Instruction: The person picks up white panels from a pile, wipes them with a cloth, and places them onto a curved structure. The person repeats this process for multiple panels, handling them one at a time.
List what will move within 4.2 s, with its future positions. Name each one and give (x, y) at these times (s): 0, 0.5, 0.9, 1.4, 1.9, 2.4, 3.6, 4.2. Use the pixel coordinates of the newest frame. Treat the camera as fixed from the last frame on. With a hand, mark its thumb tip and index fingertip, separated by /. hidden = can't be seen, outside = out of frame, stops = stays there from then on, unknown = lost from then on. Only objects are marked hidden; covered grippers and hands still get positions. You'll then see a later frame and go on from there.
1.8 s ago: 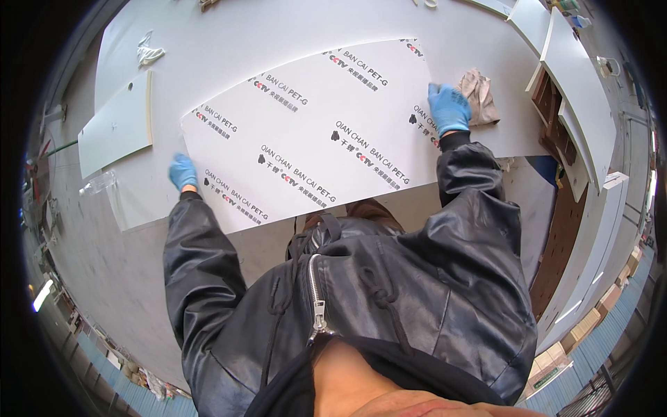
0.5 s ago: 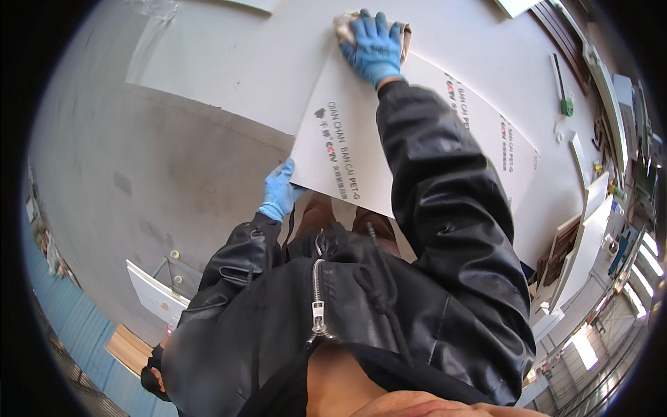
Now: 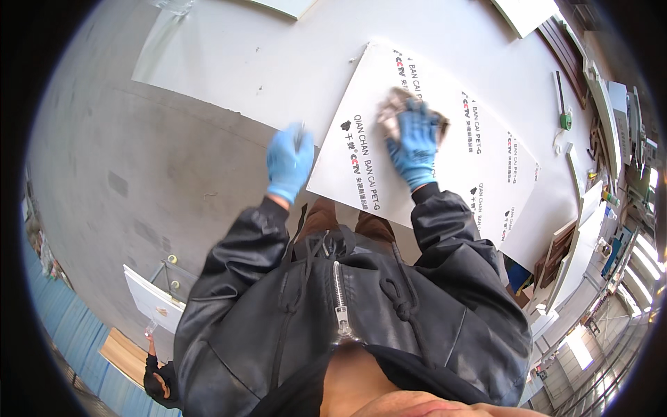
white panel with printed film on one side: (432, 146) (432, 146) (432, 146) (418, 141) (423, 155) (439, 163) (455, 176) (460, 193)
beige wiping cloth: (413, 117) (423, 113) (425, 114) (385, 80) (350, 184) (431, 204) (403, 185) (511, 165)
left hand: (310, 136)/(300, 127) (335, 29)/(329, 32) (251, 146)/(266, 152) (271, 174)/(328, 168) (272, 174)/(327, 167) (298, 163)/(322, 164) (296, 180)/(306, 176) (313, 201)/(321, 196)
right hand: (387, 131)/(399, 112) (400, 124)/(415, 106) (396, 124)/(412, 106) (359, 86)/(370, 70) (343, 206)/(338, 186) (416, 218)/(422, 206) (423, 211)/(429, 190) (519, 170)/(526, 165)

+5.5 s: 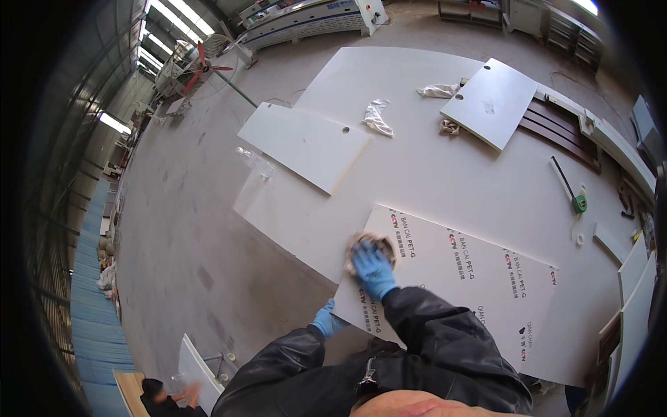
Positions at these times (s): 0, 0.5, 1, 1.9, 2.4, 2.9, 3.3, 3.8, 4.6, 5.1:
white panel with printed film on one side: (448, 292) (454, 297) (468, 312) (488, 333) (510, 380) (479, 406) (458, 404) outside (295, 309) (317, 333)
beige wiping cloth: (370, 253) (536, 316) (571, 335) stops
left hand: (331, 298)/(345, 297) (341, 302)/(349, 302) (345, 280)/(347, 294) (366, 299)/(368, 295) (392, 282)/(402, 272) (475, 274)/(494, 266) (545, 306)/(558, 295) unknown
right hand: (358, 269)/(356, 254) (520, 319)/(532, 307) (551, 370)/(556, 376) (553, 378)/(542, 389) outside outside outside outside (305, 226)/(303, 230) (319, 240)/(318, 247)

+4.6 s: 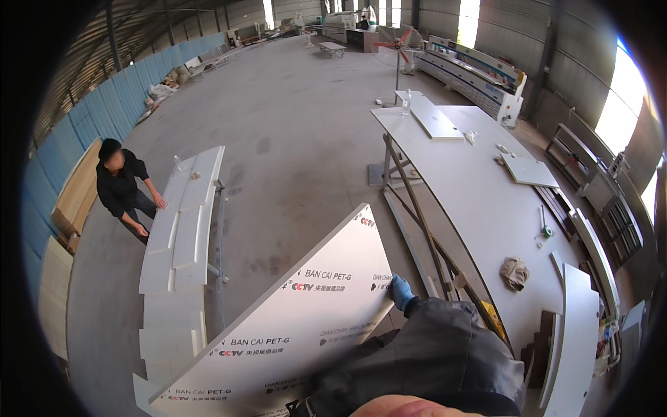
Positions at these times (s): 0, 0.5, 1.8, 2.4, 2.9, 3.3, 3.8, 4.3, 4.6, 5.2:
white panel with printed film on one side: (297, 328) (297, 367) hidden hidden hidden hidden hidden hidden hidden hidden
right hand: (388, 274)/(380, 274) (389, 302)/(381, 305) unknown

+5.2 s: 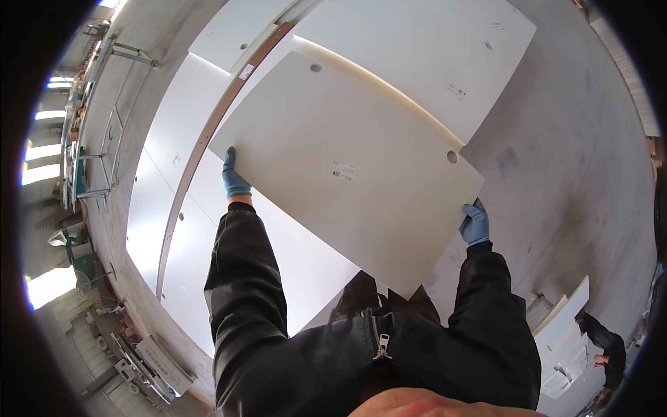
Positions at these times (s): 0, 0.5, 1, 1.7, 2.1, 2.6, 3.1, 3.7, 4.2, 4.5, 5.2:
white panel with printed film on one side: (347, 167) (344, 154) (338, 149) (340, 155) (339, 146) (338, 139) (339, 135) (342, 141) (340, 140) stops
left hand: (230, 150)/(241, 143) (240, 138)/(247, 150) (192, 124)/(197, 143) (282, 165)/(258, 157) (280, 162)/(257, 157) (279, 155)/(256, 150) (279, 151)/(255, 147) (275, 150)/(252, 146) (272, 149)/(250, 145) (271, 149)/(250, 146) (325, 179)/(292, 172)
right hand: (465, 207)/(464, 192) (448, 195)/(450, 184) (447, 192)/(448, 185) (376, 276)/(364, 262) (422, 210)/(431, 207) (421, 201)/(429, 200) (419, 196)/(426, 198) (424, 186)/(431, 186) (421, 186)/(429, 186) (421, 186)/(429, 185) (436, 170)/(439, 175)

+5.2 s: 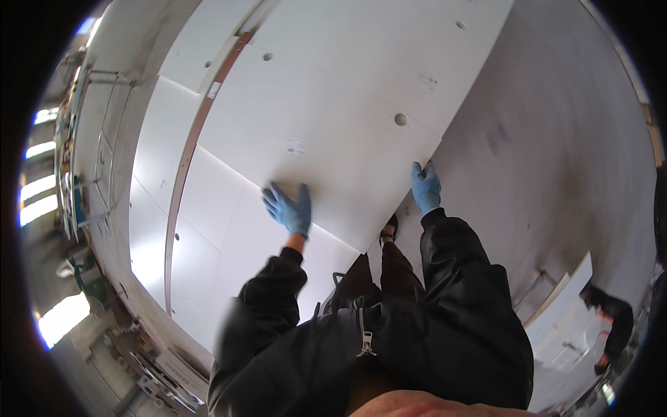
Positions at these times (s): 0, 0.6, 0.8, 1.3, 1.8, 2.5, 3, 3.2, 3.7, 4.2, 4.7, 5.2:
white panel with hinge holes and label near one end: (375, 50) (375, 50) (375, 50) (375, 50) (380, 34) (383, 29) (391, 30) (389, 32) (347, 84) (315, 147) (318, 158) (277, 162)
left hand: (302, 187)/(270, 184) (337, 219)/(306, 214) (327, 221)/(307, 213) (291, 71)/(271, 64) (284, 27)/(261, 27) (284, 14)/(264, 28) (277, 25)/(268, 23) (274, 23)/(254, 35) (233, 67)/(220, 85) (222, 125)/(217, 130) (215, 151)/(193, 158) (243, 193)/(266, 196)
right hand: (413, 164)/(418, 168) (420, 153)/(422, 164) (437, 143)/(437, 156) (461, 96)/(458, 105) (463, 92)/(464, 97) (461, 85)/(466, 94) (481, 88)/(478, 97) (487, 94)/(480, 105) (466, 142)/(457, 151) (430, 199)/(425, 202) (434, 202)/(423, 207) (411, 217)/(405, 217)

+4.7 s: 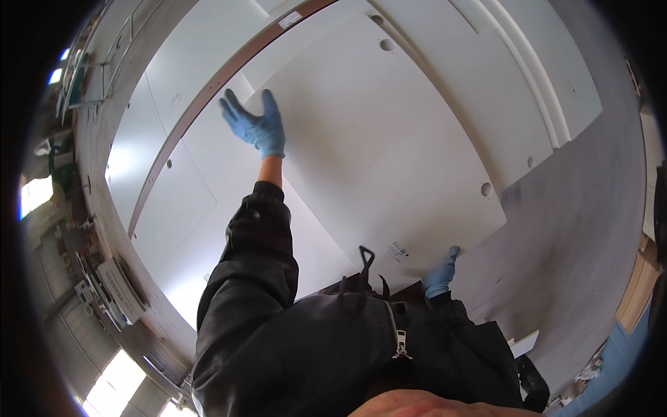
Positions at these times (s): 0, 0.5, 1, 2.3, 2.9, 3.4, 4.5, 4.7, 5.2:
white panel with printed film on one side: (384, 146) (384, 146) (384, 146) (376, 130) (443, 99) (475, 81) (494, 76) stops
white panel with hinge holes and label near one end: (375, 156) (348, 153) (264, 203) (249, 139) stops
left hand: (266, 94)/(235, 90) (272, 152)/(294, 164) (189, 206)/(210, 209) (302, 127)/(285, 141) (355, 95)/(341, 108) (391, 75)/(376, 87) (411, 55)/(401, 65) (413, 54)/(405, 63) (417, 52)/(409, 62)
right hand: (454, 246)/(439, 242) (432, 252)/(424, 248) (350, 274)/(350, 271) (459, 207)/(457, 219) (510, 175)/(504, 187) (534, 160)/(527, 168) (542, 151)/(538, 159) stops

